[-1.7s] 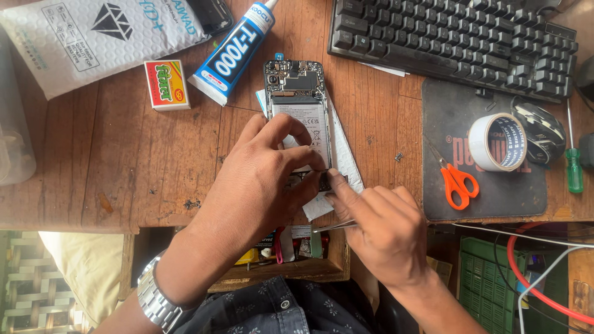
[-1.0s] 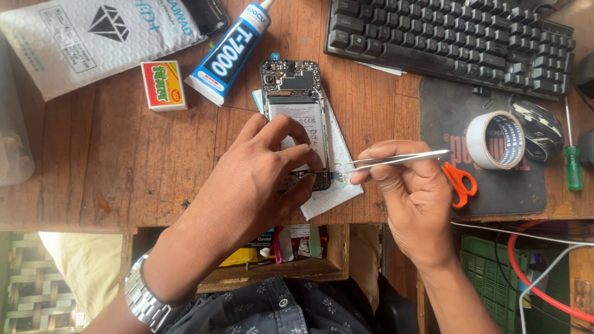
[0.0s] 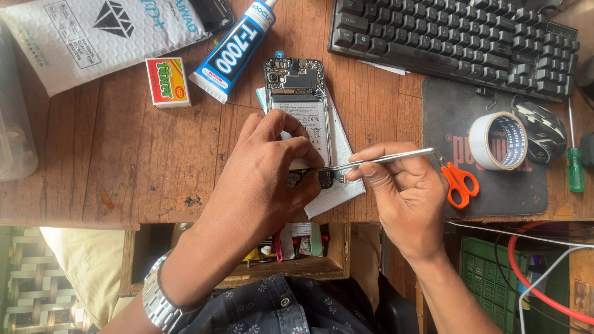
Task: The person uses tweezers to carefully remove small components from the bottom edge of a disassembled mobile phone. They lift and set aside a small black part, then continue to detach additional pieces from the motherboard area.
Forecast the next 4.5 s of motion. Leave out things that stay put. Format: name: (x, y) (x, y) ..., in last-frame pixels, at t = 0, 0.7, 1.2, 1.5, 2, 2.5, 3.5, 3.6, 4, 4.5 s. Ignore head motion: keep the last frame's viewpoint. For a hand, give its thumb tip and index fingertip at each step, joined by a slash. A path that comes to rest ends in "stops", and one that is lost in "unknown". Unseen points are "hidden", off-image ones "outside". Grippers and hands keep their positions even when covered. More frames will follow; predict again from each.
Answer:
metal tweezers: (382, 159) (382, 154) (431, 175) (347, 205) (356, 198) (365, 189) (401, 217) (401, 219) (405, 218) (402, 206)
left hand: (312, 188)/(314, 165) (310, 189)/(316, 170) (306, 201)/(315, 174) (307, 198)/(316, 177) (301, 185)/(303, 169) (303, 179)/(303, 167) (268, 235)/(267, 211) (270, 239)/(268, 214) (265, 239)/(266, 218) (284, 239)/(277, 222)
right hand: (365, 165)/(365, 155) (358, 161)/(359, 151) (422, 178)/(411, 167) (335, 196)/(335, 178) (347, 200)/(325, 176) (337, 184)/(338, 158) (381, 205)/(390, 183) (382, 208)/(391, 185) (387, 208)/(395, 185) (386, 199)/(393, 179)

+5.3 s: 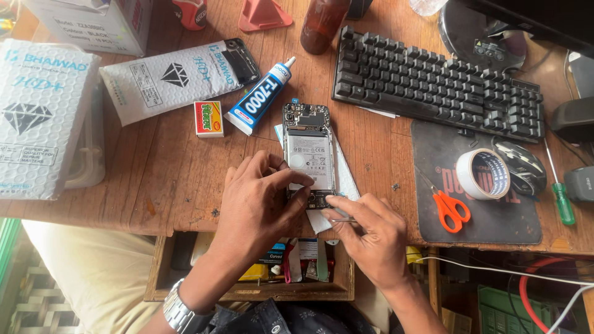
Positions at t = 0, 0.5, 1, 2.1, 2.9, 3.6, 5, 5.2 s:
metal tweezers: (349, 221) (359, 213) (360, 216) (399, 190) (403, 186) (399, 189) (379, 192) (352, 195)
opened smartphone: (309, 156) (309, 156) (311, 154) (315, 133) stops
small black circuit board: (318, 199) (318, 199) (318, 199) (318, 199) (318, 199) (331, 173) (331, 158) (333, 156)
left hand: (306, 195)/(306, 182) (300, 194)/(300, 179) (303, 200)/(303, 173) (329, 170)/(324, 159) (317, 192)/(318, 177) (318, 191)/(319, 178) (320, 152)/(312, 153) (321, 152)/(312, 152)
right hand: (326, 215)/(330, 196) (333, 211)/(347, 185) (336, 208)/(349, 193) (392, 195)/(400, 181) (404, 199)/(409, 182) (388, 198)/(388, 184) (354, 183)/(358, 173) (335, 179)/(343, 163)

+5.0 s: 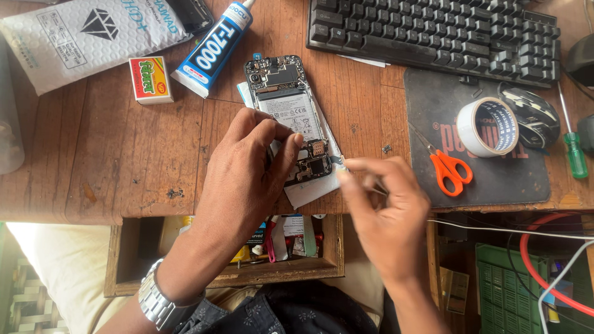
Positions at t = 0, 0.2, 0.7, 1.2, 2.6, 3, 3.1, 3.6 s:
metal tweezers: (371, 186) (339, 190) (324, 194) (326, 189) (332, 187) (338, 186) stops
small black circuit board: (312, 148) (314, 146) (310, 147) (308, 146) (318, 144) (321, 145) (324, 147) hidden
left hand: (298, 141)/(289, 142) (300, 141)/(289, 142) (293, 140)/(284, 147) (295, 148)/(283, 152) (311, 155)/(306, 148) (309, 157)/(312, 141) (310, 160)/(315, 142) (301, 149)/(305, 134)
right hand: (342, 175)/(346, 163) (319, 172)/(327, 152) (317, 166)/(321, 152) (314, 162)/(319, 154) (319, 164)/(326, 152) (322, 165)/(326, 153) stops

